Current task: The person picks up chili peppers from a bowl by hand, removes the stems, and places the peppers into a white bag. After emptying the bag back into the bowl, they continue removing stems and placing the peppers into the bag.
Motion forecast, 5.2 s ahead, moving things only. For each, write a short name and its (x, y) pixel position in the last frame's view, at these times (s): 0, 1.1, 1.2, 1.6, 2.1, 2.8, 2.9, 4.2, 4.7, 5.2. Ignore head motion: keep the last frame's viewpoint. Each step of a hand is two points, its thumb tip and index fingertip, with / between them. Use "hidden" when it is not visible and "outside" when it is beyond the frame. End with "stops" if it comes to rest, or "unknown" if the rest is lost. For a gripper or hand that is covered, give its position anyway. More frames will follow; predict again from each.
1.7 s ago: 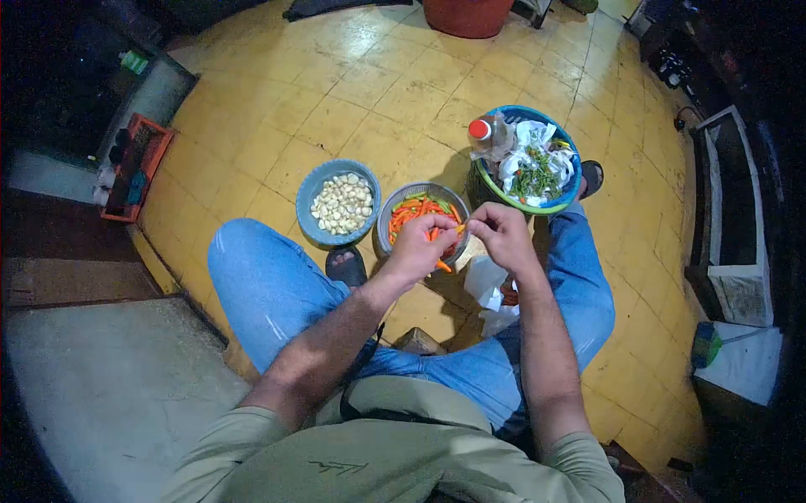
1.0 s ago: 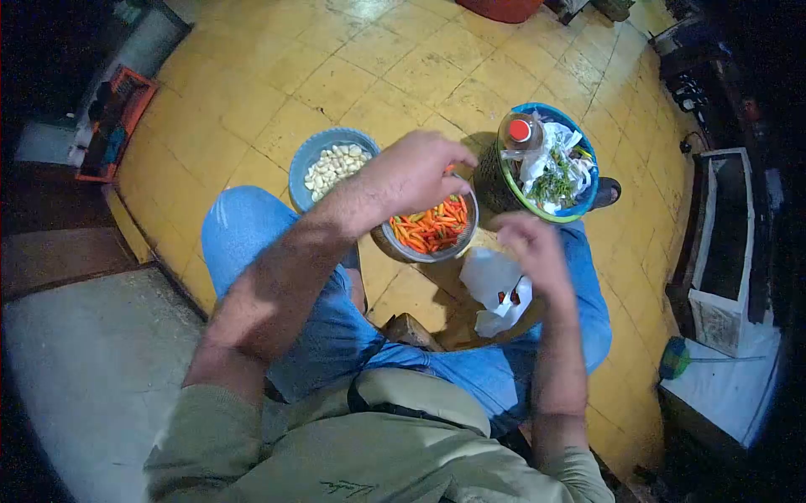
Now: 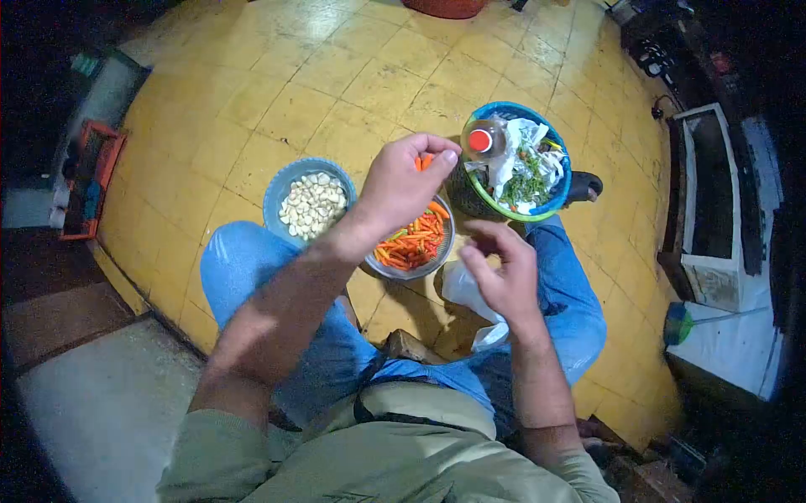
handful of chili peppers: (424, 162) (442, 194) (438, 188) (421, 178) (416, 189) (433, 201) (433, 211) (428, 218) hidden hidden
green chili pepper: hidden hidden hidden hidden hidden hidden hidden (463, 204) (471, 221) (455, 237)
orange-red chili pepper: hidden (473, 225) (471, 215) (457, 205) hidden hidden hidden hidden hidden hidden
left hand: (452, 156)/(452, 153) (475, 205)/(477, 191) (472, 202)/(470, 195) (444, 190)/(439, 184) (435, 203)/(428, 195) (461, 216)/(455, 213) (460, 231)/(454, 226) (436, 163)/(455, 179) (467, 231)/(461, 216) (449, 243)/(449, 232)
right hand: (463, 250)/(472, 229) (481, 199)/(473, 194) (481, 199)/(472, 194) (466, 218)/(461, 220) (543, 187)/(543, 169) (464, 224)/(466, 223) (467, 241)/(467, 237) (467, 229)/(475, 228) (486, 218)/(485, 220) (508, 212)/(506, 212)

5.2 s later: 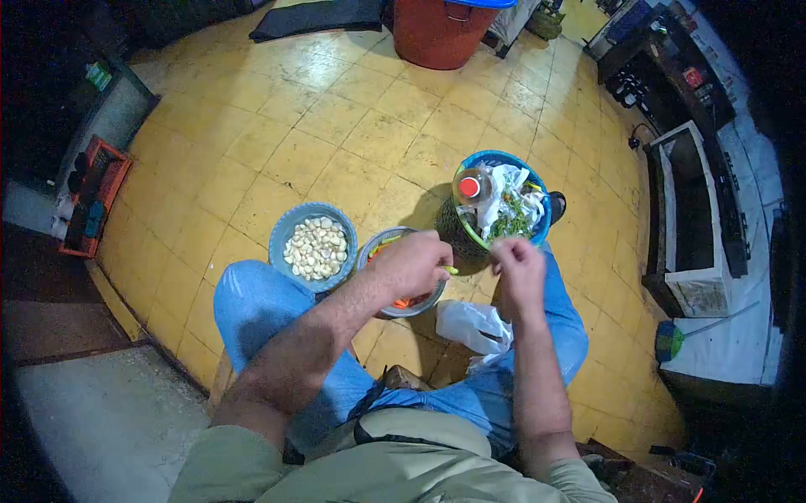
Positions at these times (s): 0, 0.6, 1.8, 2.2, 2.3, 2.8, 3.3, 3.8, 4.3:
orange-red chili pepper: hidden (440, 261) (456, 253) hidden hidden hidden hidden hidden hidden
left hand: (445, 276)/(445, 267) (442, 207)/(458, 220) (456, 264)/(456, 256) (452, 228)/(454, 231) (446, 215)/(458, 223) (458, 249)/(457, 246) (417, 280)/(415, 267) (470, 313)/(480, 288) (461, 345)/(462, 338)
right hand: (494, 247)/(493, 247) (447, 264)/(447, 253) (469, 287)/(465, 284) (518, 234)/(517, 222) (470, 260)/(469, 262) (461, 264)/(459, 274) (492, 273)/(484, 266) (531, 304)/(529, 306) (500, 339)/(497, 332)

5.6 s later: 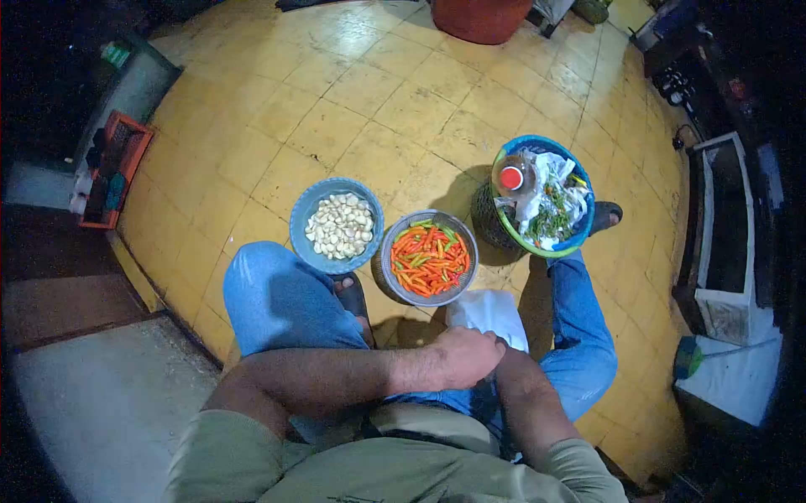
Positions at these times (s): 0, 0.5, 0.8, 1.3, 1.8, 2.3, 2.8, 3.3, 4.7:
white plastic bag: (489, 322) (505, 343) (497, 346) stops
handful of red chili peppers: hidden hidden (520, 330) (490, 294) (500, 298) (499, 312) (496, 322) (474, 279) (439, 282)
long red chili pepper: hidden hidden hidden hidden hidden (520, 292) (519, 314) (530, 255) hidden
left hand: (477, 363)/(484, 352) (479, 322)/(483, 311) (466, 325)/(470, 314) (477, 247)/(524, 270) (497, 256)/(533, 279) (510, 287)/(522, 297) (514, 314)/(520, 322) (491, 278)/(497, 281) (454, 268)/(458, 257)
right hand: (463, 329)/(462, 323) (491, 316)/(489, 306) (523, 336)/(519, 323) (489, 319)/(505, 277) (530, 286)/(537, 265) (539, 282)/(540, 281) (528, 300)/(529, 302) (549, 241)/(546, 245) (459, 280)/(458, 273)

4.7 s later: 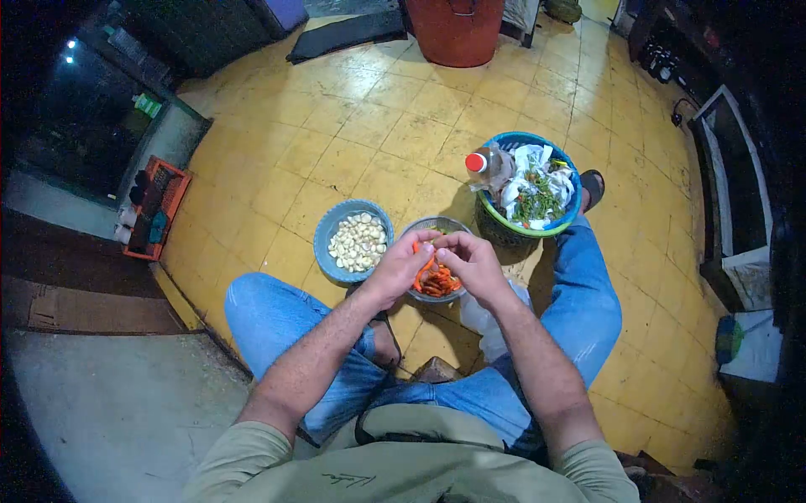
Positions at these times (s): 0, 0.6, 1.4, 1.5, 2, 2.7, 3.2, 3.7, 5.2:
left hand: (430, 240)/(438, 235) (441, 254)/(433, 244) (440, 262)/(429, 229) (440, 264)/(427, 225) (446, 255)/(442, 237) (451, 263)/(444, 263) (434, 235)/(441, 240) (419, 229)/(446, 239) (444, 256)/(442, 259)
right hand: (438, 251)/(438, 247) (444, 245)/(444, 246) (529, 195)/(531, 183) (505, 208)/(505, 194) (466, 228)/(464, 227) (453, 246)/(455, 246) (525, 195)/(522, 186) (430, 257)/(429, 254) (470, 272)/(463, 264)

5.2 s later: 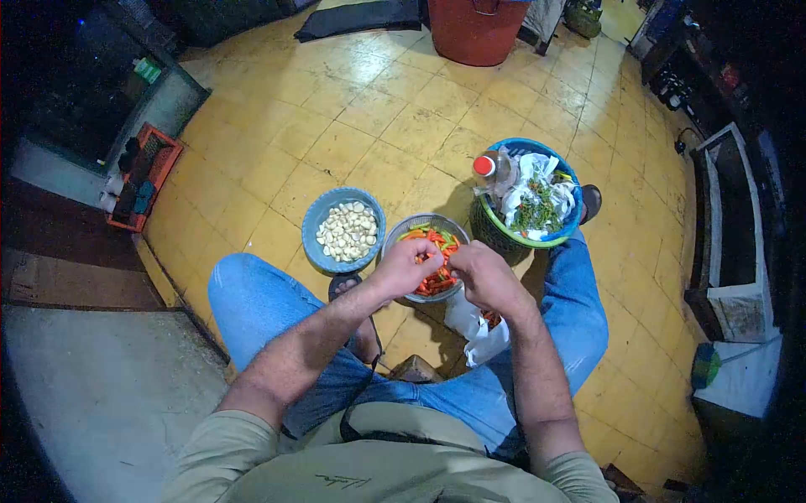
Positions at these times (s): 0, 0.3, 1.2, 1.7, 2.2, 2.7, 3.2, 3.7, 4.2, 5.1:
handful of red chili peppers: (422, 259) (416, 254) (424, 259) (424, 248) (430, 262) (410, 245) (408, 245) (418, 244) (411, 242) (424, 264)
left hand: (440, 258)/(437, 260) (436, 254)/(432, 257) (419, 230)/(439, 240) (438, 250)/(440, 249) (445, 271)/(446, 269) (419, 235)/(431, 237) (416, 232)/(428, 232) (430, 233)/(445, 237) (420, 232)/(433, 237) (427, 242)/(444, 250)
right hand: (466, 278)/(461, 269) (510, 236)/(502, 221) (444, 254)/(448, 253) (454, 251)/(458, 247) (467, 267)/(467, 264) (515, 222)/(516, 208) (455, 250)/(455, 240) (443, 253)/(442, 250) (526, 215)/(524, 205) (442, 270)/(445, 271)

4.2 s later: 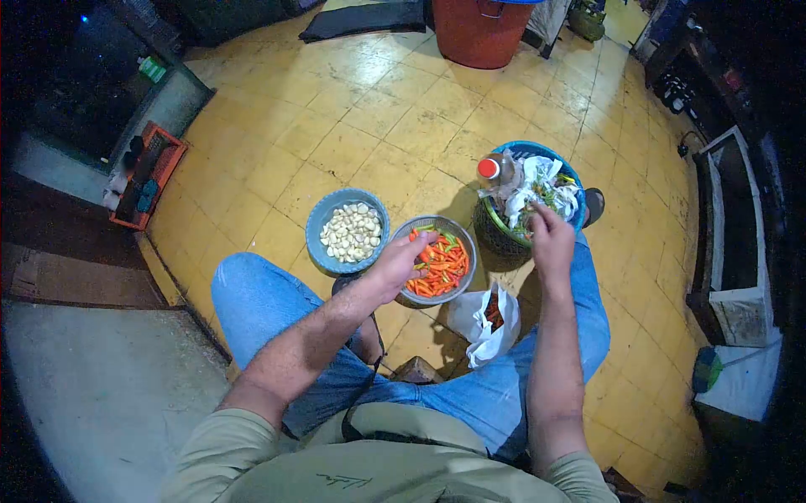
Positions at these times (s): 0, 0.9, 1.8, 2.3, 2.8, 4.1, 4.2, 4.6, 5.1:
handful of red chili peppers: (416, 244) (428, 265) hidden hidden hidden hidden hidden hidden hidden
handful of red and orange chili peppers: hidden hidden hidden hidden hidden (532, 325) (546, 305) (459, 252) (441, 260)
left hand: (425, 233)/(437, 239) (432, 244)/(448, 251) (439, 258)/(441, 264) (476, 295)/(484, 270) (460, 337)/(466, 332) (525, 248)/(526, 259) (503, 215)/(536, 242) (439, 211)/(483, 211) (414, 227)/(455, 218)
right hand: (530, 218)/(528, 207) (446, 272)/(449, 273) (472, 273)/(465, 268) (544, 270)/(533, 267) (463, 310)/(464, 306) (543, 322)/(539, 312) (552, 303)/(549, 289) (463, 268)/(464, 229) (467, 249)/(465, 229)

